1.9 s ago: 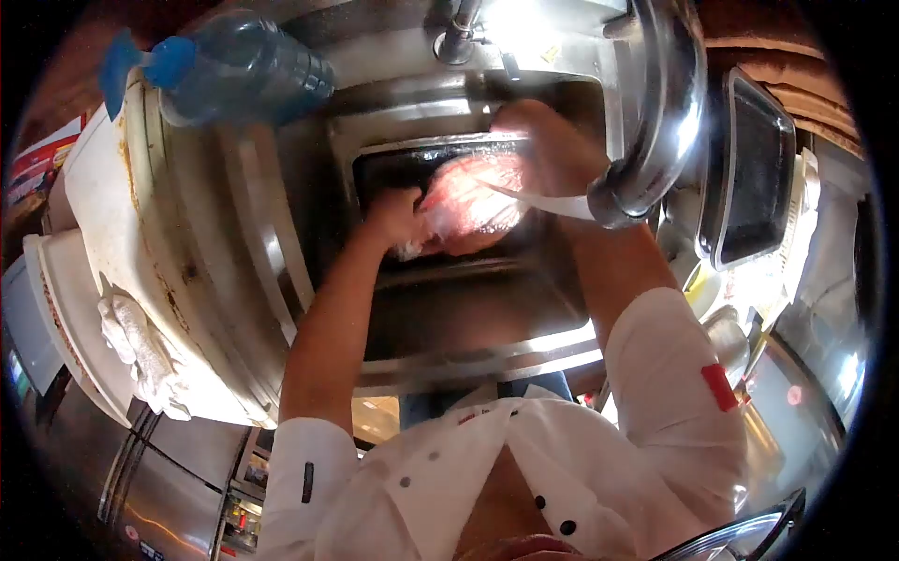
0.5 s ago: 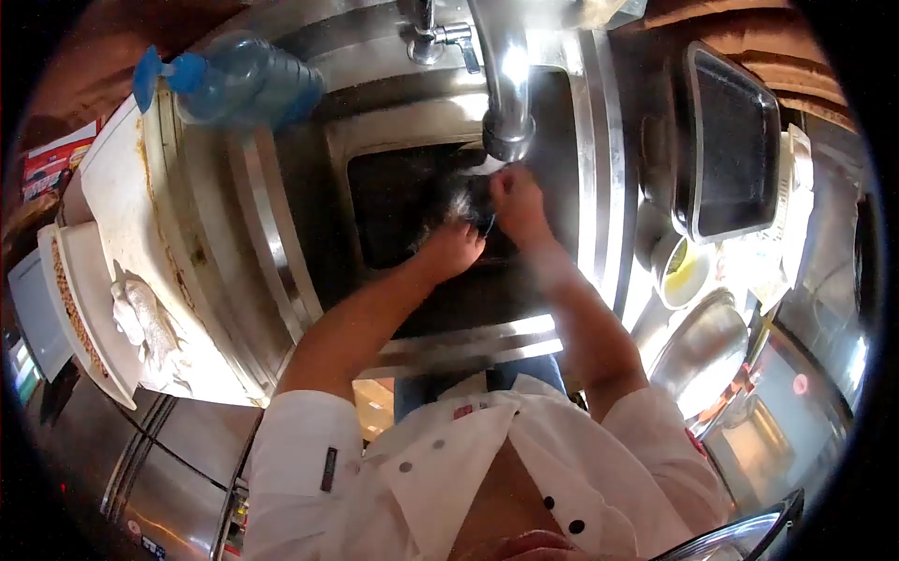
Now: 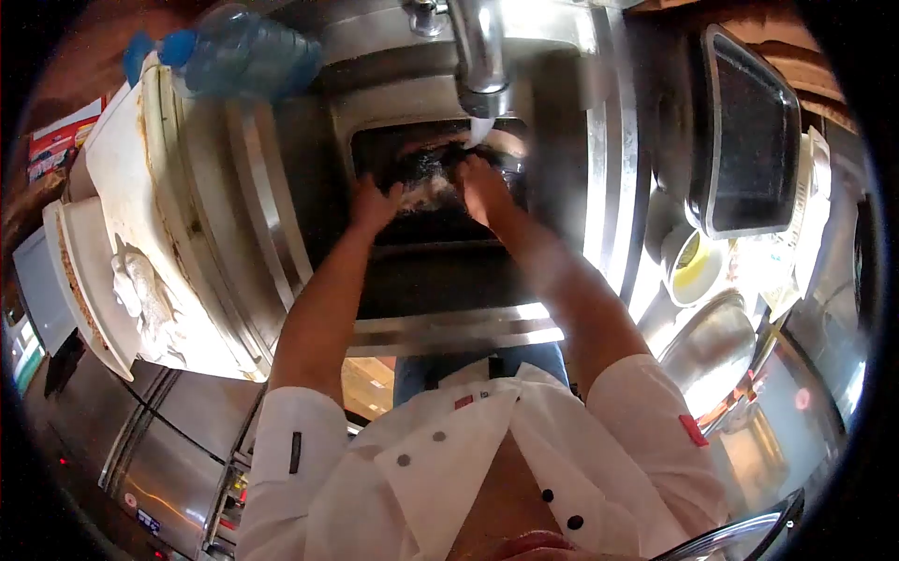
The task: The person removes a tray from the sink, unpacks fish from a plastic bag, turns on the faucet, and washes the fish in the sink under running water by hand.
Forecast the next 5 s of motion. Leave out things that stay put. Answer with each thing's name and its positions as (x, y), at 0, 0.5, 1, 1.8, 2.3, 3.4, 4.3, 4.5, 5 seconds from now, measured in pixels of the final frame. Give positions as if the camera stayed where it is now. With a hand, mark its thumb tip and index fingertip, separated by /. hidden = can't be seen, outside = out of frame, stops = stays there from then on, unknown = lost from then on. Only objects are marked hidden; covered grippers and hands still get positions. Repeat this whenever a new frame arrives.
dark-skinned fish piece: (438, 175) (437, 171) (445, 178) (449, 164) (463, 147) (446, 157) (432, 157) (447, 144) (448, 144)
steel wool scrubber: (455, 160) (457, 153) (466, 157) (479, 134) (409, 147) (489, 118) (450, 126) (407, 145) (412, 145)
left hand: (398, 184)/(379, 174) (408, 169)/(393, 169) (407, 171)/(393, 174) (406, 143)/(386, 129) (400, 153)/(393, 144) (383, 158)/(377, 154) (377, 165)/(371, 162) (379, 165)/(371, 159) (384, 164)/(379, 161)
right hand: (460, 180)/(466, 167) (442, 180)/(445, 171) (477, 158)/(478, 157) (478, 140)/(481, 134) (410, 152)/(407, 142) (482, 120)/(476, 111) (455, 123)/(452, 119) (417, 146)/(411, 134) (417, 142)/(419, 133)

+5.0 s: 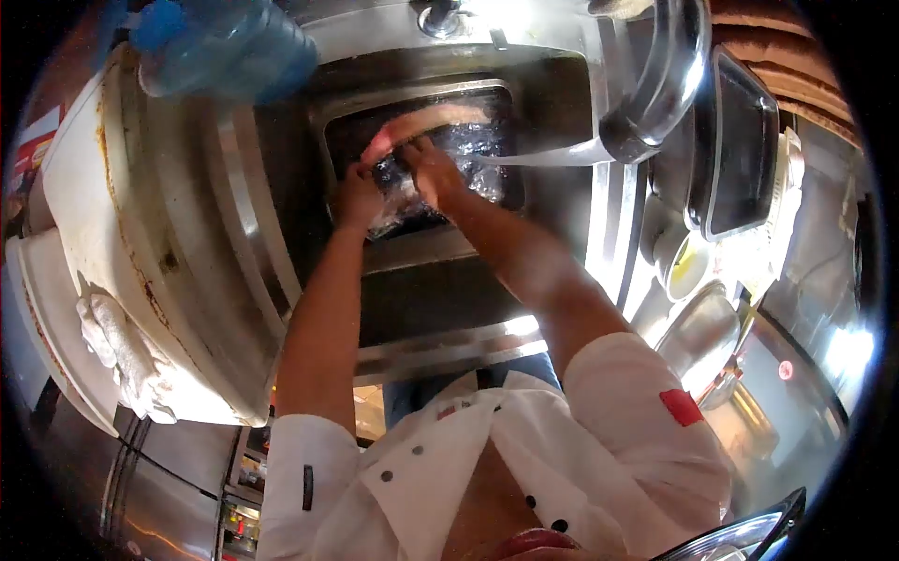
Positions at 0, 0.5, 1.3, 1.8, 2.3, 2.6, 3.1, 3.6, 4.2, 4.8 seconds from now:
dark-skinned fish piece: (435, 151) (406, 166) (415, 159) (430, 151) (423, 156) (425, 147) (428, 151) (435, 148) (418, 151) (415, 153)
steel wool scrubber: (403, 154) (417, 147) (437, 137) (425, 167) (465, 139) hidden hidden hidden hidden hidden
left hand: (368, 175)/(362, 171) (355, 191)/(331, 187) (358, 181)/(337, 178) (405, 211)/(403, 181) (388, 191)/(380, 174) (377, 193)/(373, 174) (376, 199)/(368, 178) (381, 192)/(371, 173) (394, 190)/(387, 172) (391, 201)/(388, 172)
right hand: (409, 151)/(409, 141) (487, 118)/(485, 107) (452, 149)/(451, 137) (421, 176)/(420, 177) (463, 146)/(461, 143) (413, 184)/(404, 174) (462, 132)/(462, 117) (488, 105)/(488, 108) (425, 171)/(423, 169) (444, 176)/(446, 163)

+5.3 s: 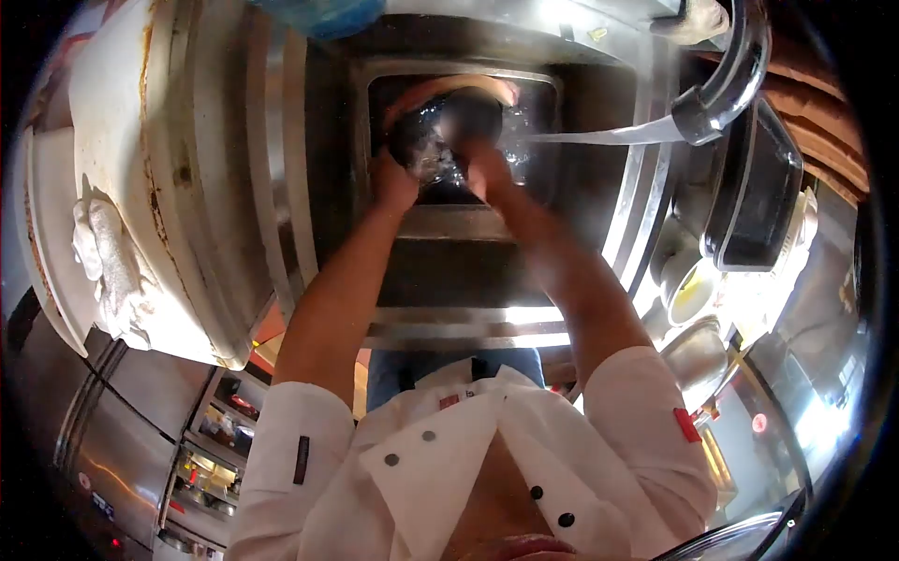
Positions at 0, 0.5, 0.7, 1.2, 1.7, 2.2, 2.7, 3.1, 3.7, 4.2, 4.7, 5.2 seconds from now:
dark-skinned fish piece: (448, 126) (477, 126) (482, 125) (482, 125) (477, 132) stops
steel wool scrubber: hidden (458, 155) (483, 132) (457, 153) (521, 114) (456, 118) (446, 121) (442, 128) (449, 144) (469, 150) (477, 146) (511, 155)
left hand: (411, 162)/(397, 151) (427, 149)/(424, 153) (429, 156)/(427, 160) (438, 151)/(418, 147) (440, 146)/(427, 134) (435, 159)/(430, 139) (430, 159)/(427, 147) (427, 158)/(426, 144) (411, 132)/(424, 136) (416, 130)/(417, 135) (418, 127)/(424, 139) (418, 121)/(430, 134)
right hand: (467, 162)/(461, 151) (452, 164)/(452, 153) (474, 142)/(479, 129) (454, 167)/(458, 164) (508, 122)/(523, 116) (461, 122)/(460, 113) (444, 118)/(445, 106) (438, 128)/(436, 114) (453, 148)/(448, 139) (464, 160)/(467, 151) (469, 157)/(476, 144) (496, 168)/(506, 162)

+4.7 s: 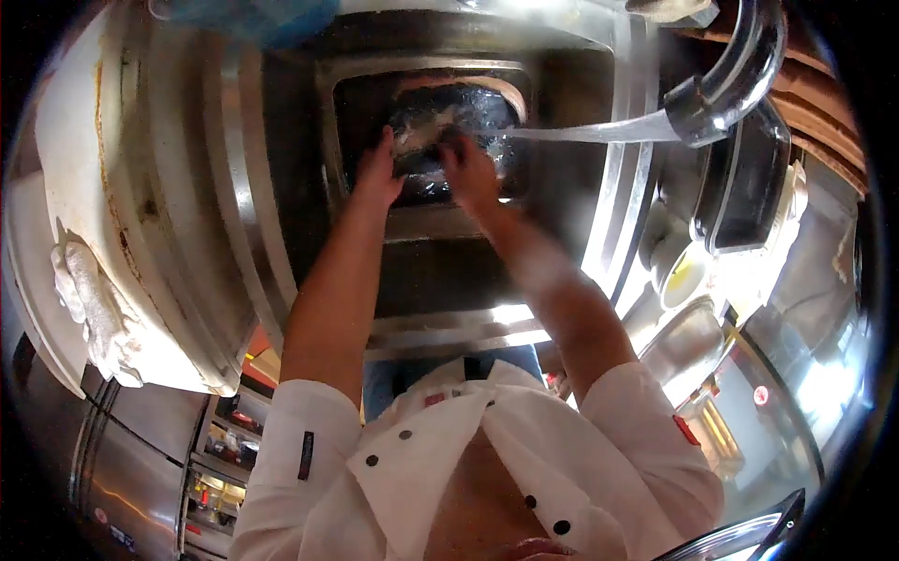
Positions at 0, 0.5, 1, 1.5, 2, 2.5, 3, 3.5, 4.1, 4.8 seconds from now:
dark-skinned fish piece: (452, 130) (453, 127) (451, 131) (448, 131) (441, 130) (434, 133) (428, 146) (427, 185) (577, 184) (491, 150)
steel wool scrubber: (449, 142) (486, 148) (477, 143) (473, 139) (464, 125) (460, 112) (475, 110) (491, 107) (609, 134) (594, 162)
left hand: (387, 128)/(395, 139) (386, 121)/(400, 133) (391, 131)/(393, 141) (393, 141)/(368, 143) (390, 150)/(375, 146) (385, 157)/(373, 150) (363, 171)/(346, 161) (396, 210)/(374, 177) (487, 163)/(476, 128) (408, 189)/(426, 180)
right hand: (442, 154)/(449, 140) (471, 162)/(482, 155) (462, 150)/(471, 139) (461, 147)/(471, 141) (460, 138)/(466, 125) (458, 122)/(470, 110) (512, 113)/(523, 119) (499, 96)/(518, 101) (601, 132)/(588, 139) (585, 163)/(576, 164)

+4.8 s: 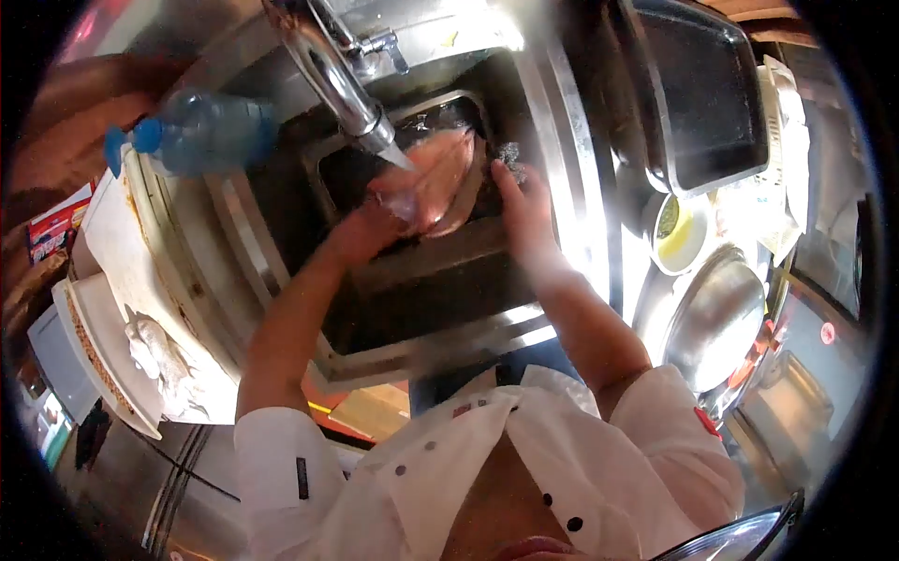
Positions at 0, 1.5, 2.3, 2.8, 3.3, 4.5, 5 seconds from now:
dark-skinned fish piece: (435, 182) (411, 179) (449, 226) stops
rectangular metal tray: (405, 175) (405, 175) (424, 173) (422, 185) (425, 182) (412, 189) (412, 189)
steel wool scrubber: (508, 160) (473, 110) hidden hidden hidden hidden hidden
left hand: (391, 233)/(406, 222) (455, 199)/(451, 193) (432, 121)/(422, 107) (445, 137)/(435, 125) (443, 139)/(430, 130) (410, 149)/(425, 145) (417, 146)/(428, 145)
right hand: (497, 165)/(495, 168) (464, 118)/(465, 122) (459, 100)/(461, 100) (448, 124)/(453, 122) (425, 128)/(425, 121) (415, 147)/(397, 160) (429, 130)/(413, 146)

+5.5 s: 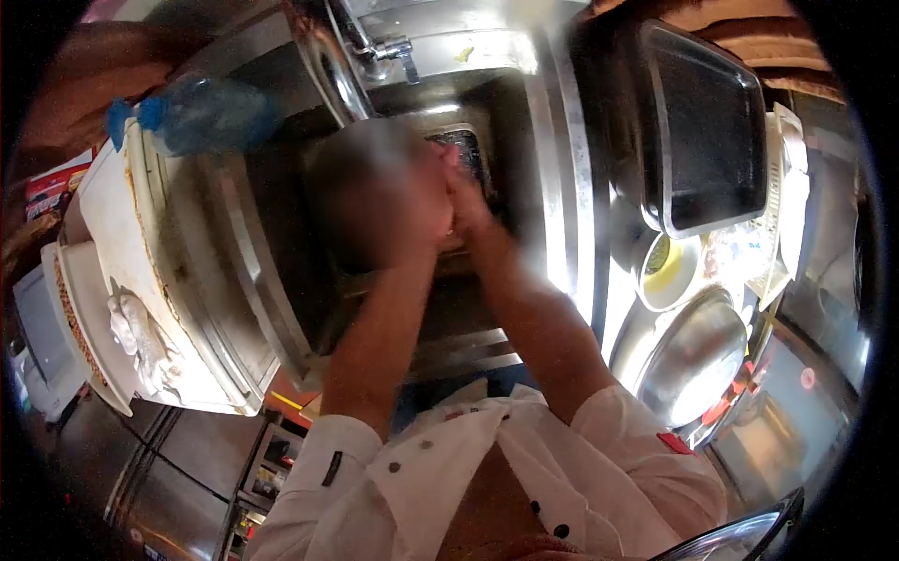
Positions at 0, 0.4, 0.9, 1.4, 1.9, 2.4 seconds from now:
dark-skinned fish piece: (440, 240) (440, 240) (440, 240) (400, 193) (409, 197) (409, 195)
left hand: (421, 161)/(433, 153) (449, 176)/(438, 144) (436, 190)/(432, 172) (448, 213)/(437, 185) (370, 222)/(364, 210) (359, 220)/(354, 214)
right hand: (432, 156)/(417, 157) (438, 160)/(424, 166) (419, 170)/(417, 174) (443, 219)/(441, 200) (445, 210)/(446, 187) (429, 218)/(417, 194)

